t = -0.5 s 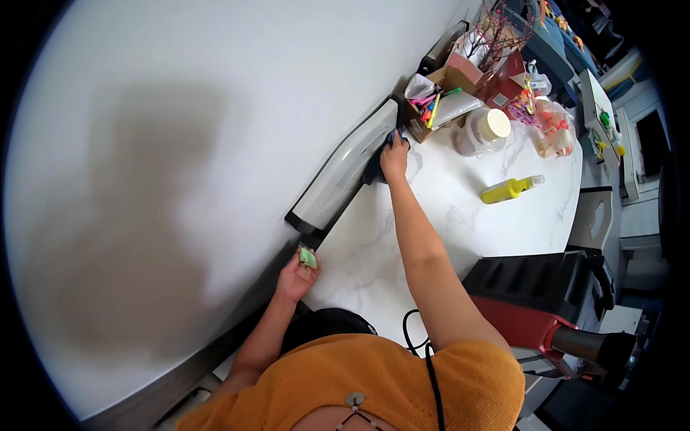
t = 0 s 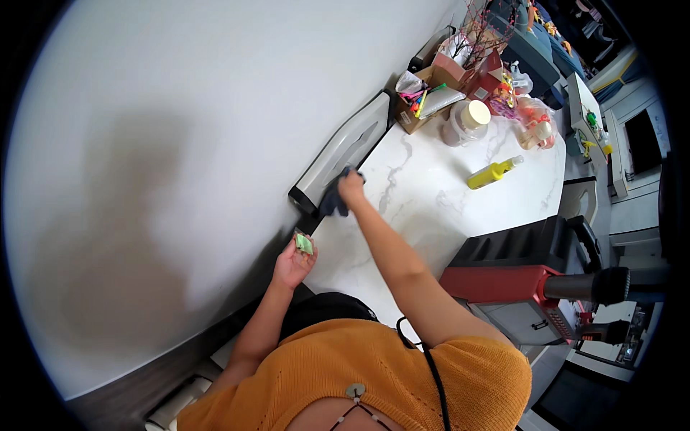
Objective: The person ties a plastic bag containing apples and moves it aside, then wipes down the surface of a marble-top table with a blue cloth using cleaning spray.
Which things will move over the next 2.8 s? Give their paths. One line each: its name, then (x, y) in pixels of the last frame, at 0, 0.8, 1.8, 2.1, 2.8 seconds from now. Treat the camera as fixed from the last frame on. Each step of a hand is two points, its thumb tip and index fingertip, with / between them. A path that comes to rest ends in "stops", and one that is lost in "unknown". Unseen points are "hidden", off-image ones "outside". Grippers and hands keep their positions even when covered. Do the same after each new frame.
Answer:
dark blue cloth: (335, 196) (383, 98) (368, 151) (321, 181) (403, 311)
small green wrapper scraps: (304, 245) (283, 253) (295, 257) (286, 256) (319, 250)
left hand: (291, 239)/(297, 235) (270, 250)/(277, 245) (281, 253)/(287, 248) (276, 251)/(282, 247) (308, 240)/(314, 238)
right hand: (343, 178)/(346, 174) (384, 106)/(386, 92) (375, 129)/(380, 117) (324, 200)/(328, 173) (418, 320)/(418, 303)

